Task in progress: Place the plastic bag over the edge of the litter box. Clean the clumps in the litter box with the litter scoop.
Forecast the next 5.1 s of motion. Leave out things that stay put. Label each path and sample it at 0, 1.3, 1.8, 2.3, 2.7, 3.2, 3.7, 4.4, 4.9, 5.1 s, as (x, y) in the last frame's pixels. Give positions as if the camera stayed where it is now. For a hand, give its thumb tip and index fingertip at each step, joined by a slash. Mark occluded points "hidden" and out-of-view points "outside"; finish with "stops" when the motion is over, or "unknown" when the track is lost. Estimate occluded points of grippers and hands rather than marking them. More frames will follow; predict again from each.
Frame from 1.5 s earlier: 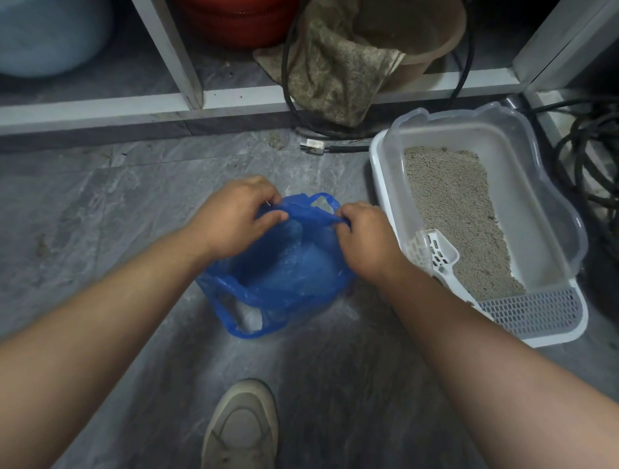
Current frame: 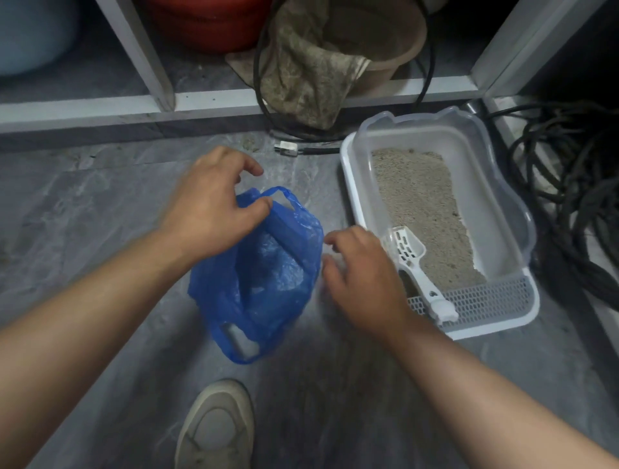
white slotted litter scoop: (416, 268) (423, 271) (467, 263) (461, 276) (444, 282) (446, 285) (431, 281) (431, 281) (447, 285) (434, 286)
left hand: (270, 198)/(259, 174) (395, 288)/(401, 263) (401, 272)/(403, 243) (396, 272)/(399, 248) (394, 273)/(397, 248) (390, 274)/(395, 252) (390, 274)/(393, 250) (390, 274)/(396, 253) (385, 275)/(391, 256) (383, 276)/(387, 258)
right hand: (330, 256)/(328, 243) (438, 288)/(453, 296) (529, 265)/(507, 247) (488, 265)/(488, 251) (449, 262)/(459, 270) (454, 260)/(470, 266) (425, 250)/(431, 256) (444, 245)/(435, 253) (473, 248)/(472, 265) (462, 252)/(461, 266)

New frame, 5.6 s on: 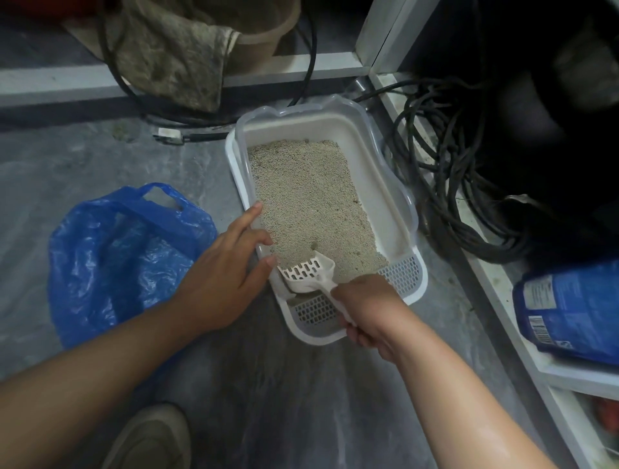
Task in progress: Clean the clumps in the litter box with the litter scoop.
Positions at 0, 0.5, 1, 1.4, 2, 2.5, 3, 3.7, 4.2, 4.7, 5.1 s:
blue plastic bag: (130, 267) (130, 267) (130, 267) (130, 267) (130, 267) (130, 267) (130, 267) (130, 267) (130, 267) (134, 288) (123, 290)
white slotted litter scoop: (317, 278) (315, 270) (298, 239) (282, 205) (325, 211) (330, 231) (331, 235) (355, 234) (312, 230) (185, 284) (164, 273)
left hand: (274, 258)/(273, 246) (277, 257)/(278, 236) (282, 259)/(261, 181) (283, 260)/(260, 178) (282, 260)/(259, 181) (288, 258)/(262, 182) (289, 259)/(263, 183) (301, 252)/(270, 180) (203, 235)/(190, 175) (103, 272)/(89, 192) (95, 272)/(94, 189)
right hand: (338, 293)/(334, 311) (336, 277)/(336, 291) (310, 259)/(304, 263) (287, 221)/(282, 229) (337, 230)/(332, 257) (338, 258)/(334, 284) (341, 263)/(335, 286) (361, 264)/(351, 288) (316, 273)/(307, 291) (205, 331)/(199, 337) (187, 319)/(172, 302)

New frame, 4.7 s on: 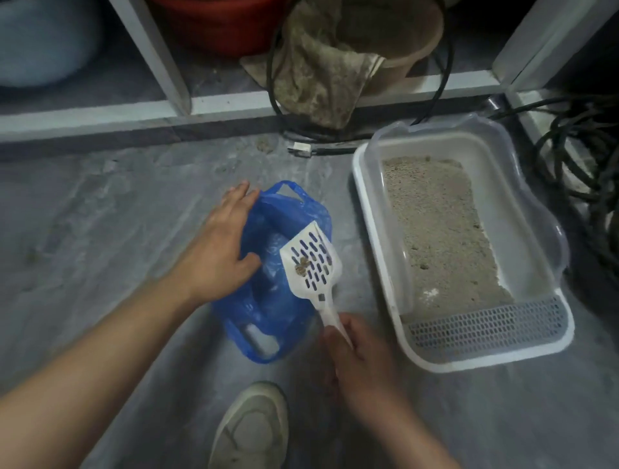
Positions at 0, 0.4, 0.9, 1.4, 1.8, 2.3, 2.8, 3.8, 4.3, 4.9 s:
blue plastic bag: (273, 276) (267, 276) (269, 274) (268, 250) stops
white slotted litter scoop: (316, 280) (296, 268) (303, 266) (338, 257) (507, 236) (477, 299) (441, 275) (405, 221) (451, 240) (466, 259)
left hand: (253, 258)/(253, 191) (244, 257)/(255, 189) (249, 256)/(255, 185) (280, 215)/(280, 153) (387, 233)/(391, 180) (427, 273)/(421, 231) (424, 275)/(412, 199) (410, 280)/(400, 198) (415, 279)/(405, 199) (416, 279)/(405, 200)
right hand: (329, 327)/(323, 331) (310, 313)/(298, 294) (320, 315)/(308, 301) (367, 299)/(357, 304) (519, 274)/(506, 281) (501, 308)/(493, 323) (458, 292)/(450, 307) (409, 236)/(399, 246) (460, 269)/(453, 294) (469, 292)/(462, 311)

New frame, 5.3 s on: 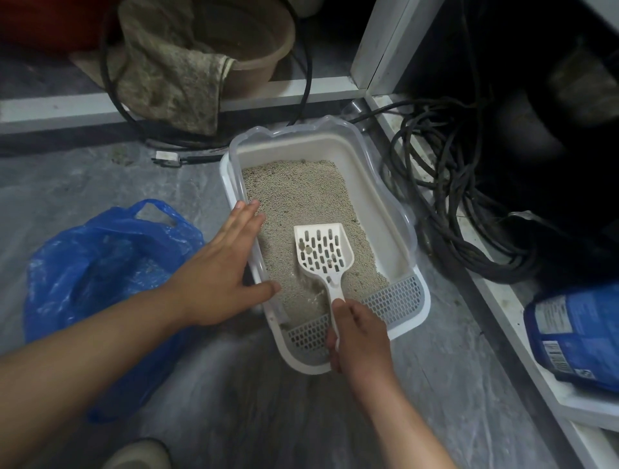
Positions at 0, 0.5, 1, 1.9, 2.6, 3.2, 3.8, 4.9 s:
blue plastic bag: (111, 282) (111, 282) (111, 282) (111, 282) (111, 310) (113, 309) (122, 264) (122, 264)
white slotted litter scoop: (328, 267) (328, 283) (332, 288) (297, 249) (148, 304) (146, 297) (170, 269) (358, 256)
left hand: (281, 285)/(264, 205) (281, 285)/(263, 206) (281, 283)/(262, 205) (195, 237)/(198, 177) (57, 265)/(79, 202) (55, 270)/(74, 204) (112, 235)/(128, 167) (295, 253)/(294, 208)
right hand: (338, 300)/(331, 322) (340, 319)/(334, 349) (344, 323)/(336, 357) (313, 304)/(302, 324) (172, 353)/(162, 352) (173, 350)/(169, 340) (216, 324)/(200, 319) (372, 274)/(365, 269)

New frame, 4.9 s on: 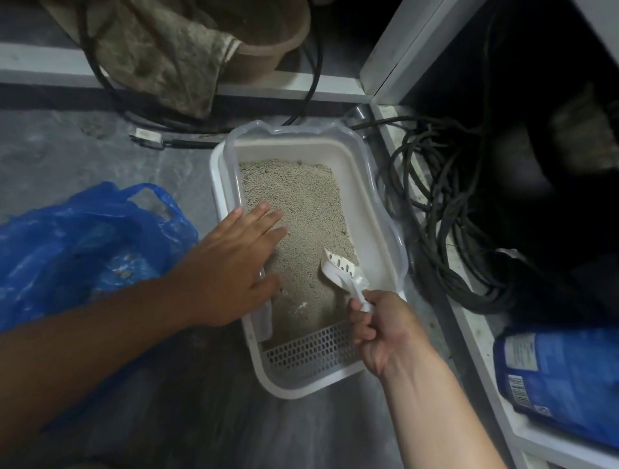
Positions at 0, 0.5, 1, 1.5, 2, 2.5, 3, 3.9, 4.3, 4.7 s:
white slotted litter scoop: (348, 277) (338, 249) (324, 213) (317, 205) (302, 225) (268, 215) (268, 201) (316, 239) (317, 261) (320, 268)
left hand: (286, 272)/(289, 221) (284, 268)/(288, 219) (280, 270)/(285, 219) (280, 271)/(289, 220) (276, 270)/(280, 219) (263, 274)/(275, 219) (258, 278)/(276, 223) (260, 277)/(277, 221) (261, 279)/(276, 223) (260, 280)/(272, 223)
right hand: (361, 298)/(353, 291) (354, 275)/(348, 270) (334, 230)/(325, 232) (324, 218)/(312, 226) (321, 234)/(312, 249) (271, 229)/(262, 238) (280, 216)/(267, 228) (328, 278)/(313, 291) (331, 304)/(325, 322) (333, 314)/(326, 337)

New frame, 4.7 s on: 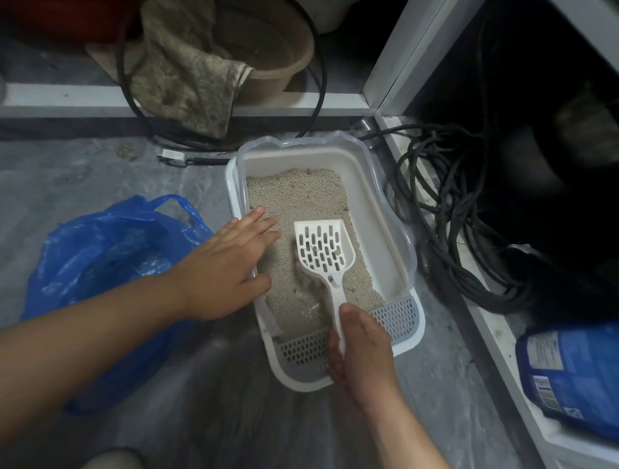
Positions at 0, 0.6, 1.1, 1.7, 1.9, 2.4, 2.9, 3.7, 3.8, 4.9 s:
blue plastic bag: (114, 271) (114, 271) (114, 271) (111, 304) (108, 303) (110, 299) (113, 283) stops
white slotted litter scoop: (329, 264) (327, 273) (298, 253) (139, 294) (137, 298) (162, 289) (172, 250) (363, 289) (371, 279) (345, 299)
left hand: (272, 274)/(283, 224) (271, 275)/(282, 223) (210, 245)/(211, 178) (85, 271)/(81, 207) (80, 269)/(77, 204) (76, 265)/(74, 201) (101, 241)/(97, 176) (296, 294)/(288, 223) (293, 295)/(287, 223) (290, 295)/(286, 225)
right hand: (342, 307)/(337, 328) (341, 319)/(331, 340) (323, 309)/(311, 334) (165, 346)/(154, 334) (164, 343)/(150, 335) (187, 338)/(185, 309) (217, 306)/(205, 323) (394, 288)/(397, 295) (398, 273)/(403, 276) (372, 301)/(372, 319)

